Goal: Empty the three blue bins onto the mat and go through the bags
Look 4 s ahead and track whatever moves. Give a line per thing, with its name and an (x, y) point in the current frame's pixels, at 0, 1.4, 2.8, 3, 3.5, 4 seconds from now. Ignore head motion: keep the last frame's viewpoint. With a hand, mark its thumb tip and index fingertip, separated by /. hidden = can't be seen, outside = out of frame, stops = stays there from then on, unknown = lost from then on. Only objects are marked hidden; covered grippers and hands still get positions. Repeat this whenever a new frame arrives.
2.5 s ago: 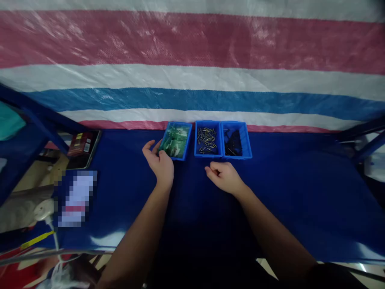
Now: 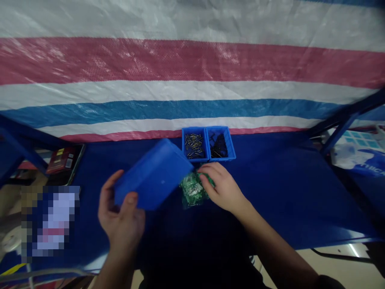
blue plastic bin: (195, 144) (193, 144) (181, 154) (182, 155) (196, 165) (183, 160)
pile of small green bags: (194, 189) (199, 187) (204, 191) stops
bunch of brass screws: (194, 145) (192, 144) (185, 163) (181, 163) (197, 179) (197, 179)
right hand: (203, 178)/(199, 174) (201, 165)/(196, 157) (197, 179)/(194, 179) (196, 181)/(202, 170) (198, 171)/(190, 167) (202, 175)/(187, 171)

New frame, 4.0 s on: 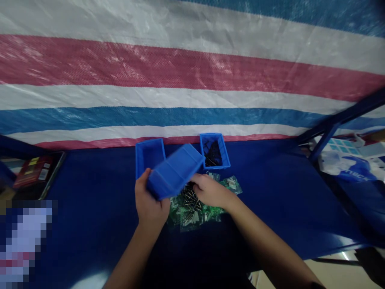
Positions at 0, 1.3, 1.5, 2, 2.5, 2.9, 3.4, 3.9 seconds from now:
blue plastic bin: (150, 158) (150, 158) (150, 158) (145, 158) (146, 158) (146, 158) (146, 156) (161, 154)
blue plastic bin: (176, 171) (184, 146) (182, 148) (183, 152) (186, 154) stops
bunch of black screws: (213, 153) (213, 153) (213, 153) (213, 153) (213, 153) (213, 153) (212, 152) (218, 147)
left hand: (161, 186)/(145, 171) (178, 180)/(177, 172) (176, 185)/(177, 179) (173, 178)/(172, 171) (171, 189)/(173, 179) (169, 193)/(170, 184) (154, 177)/(159, 172) (168, 177)/(169, 166)
right hand: (195, 185)/(180, 182) (192, 166)/(187, 165) (190, 168)/(187, 167) (191, 170)/(189, 163) (202, 182)/(201, 171) (201, 188)/(201, 183) (213, 170)/(209, 166) (223, 169)/(213, 166)

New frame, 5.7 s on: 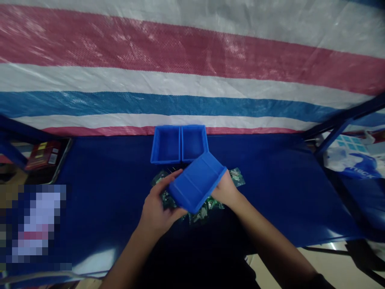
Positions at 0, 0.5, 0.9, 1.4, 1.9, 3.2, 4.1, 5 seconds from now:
blue plastic bin: (197, 182) (227, 143) (221, 142) stops
pile of small green bags: (199, 204) (199, 204) (199, 204) (197, 193) (196, 180) (188, 179) (192, 183) (192, 183)
left hand: (188, 202)/(174, 175) (178, 196)/(173, 175) (187, 224)/(185, 193) (179, 197)/(182, 184) (184, 178)/(186, 164) (169, 197)/(171, 192) (184, 157)/(182, 152) (189, 168)/(185, 172)

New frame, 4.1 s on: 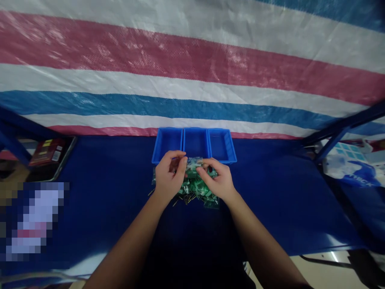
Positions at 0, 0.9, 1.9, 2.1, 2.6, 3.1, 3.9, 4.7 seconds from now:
left hand: (186, 159)/(184, 153) (190, 170)/(186, 173) (185, 167)/(187, 163) (188, 167)/(190, 164) (185, 172)/(190, 169) (190, 169)/(186, 157) (191, 171)/(187, 160) (186, 168)/(181, 156)

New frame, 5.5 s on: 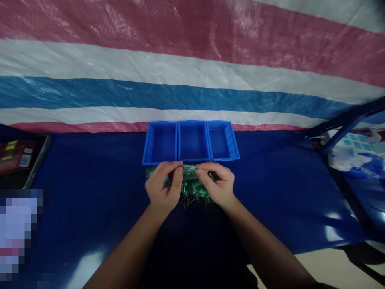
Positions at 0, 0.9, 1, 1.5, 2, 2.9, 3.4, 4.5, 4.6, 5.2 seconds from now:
small clear bag of wall plugs: (189, 171) (191, 166) (191, 166) (192, 167) (191, 170) (192, 164) (191, 167) (199, 225) (199, 225) (199, 217)
left hand: (180, 171)/(182, 164) (186, 172)/(184, 167) (186, 173)/(184, 166) (186, 173)/(177, 159) (184, 172)/(185, 165) (180, 174)/(184, 169) (183, 173)/(182, 171) (191, 175)/(191, 170) (186, 172)/(187, 168) (175, 168)/(176, 165)
right hand: (197, 174)/(196, 168) (197, 174)/(198, 165) (196, 173)/(201, 162) (196, 174)/(198, 161) (197, 173)/(197, 168) (202, 172)/(199, 165) (199, 172)/(202, 169) (197, 172)/(197, 166) (194, 177)/(194, 175) (202, 226)/(195, 210)

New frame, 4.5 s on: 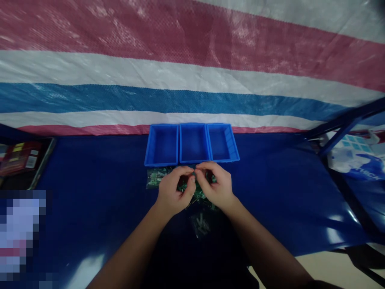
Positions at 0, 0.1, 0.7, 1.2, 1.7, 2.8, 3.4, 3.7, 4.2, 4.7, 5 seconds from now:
small clear bag of wall plugs: (200, 225) (200, 225) (200, 218) (199, 196) (195, 173) (193, 169) (193, 170) (192, 168) (191, 166) (190, 171) (191, 171)
left hand: (192, 177)/(192, 171) (187, 173)/(188, 170) (176, 170)/(177, 166) (179, 174)/(182, 170) (187, 175)/(186, 170) (185, 174)/(184, 173) (185, 171)/(184, 168) (181, 176)/(183, 167) (181, 174)/(183, 170) (183, 173)/(176, 164) (182, 172)/(184, 167)
right hand: (198, 173)/(197, 168) (195, 179)/(195, 176) (203, 227)/(195, 211) (198, 199)/(193, 195) (196, 174)/(193, 168) (200, 170)/(201, 166) (201, 170)/(199, 165) (203, 171)/(199, 163) (201, 172)/(202, 168) (199, 173)/(198, 168) (200, 172)/(197, 166)

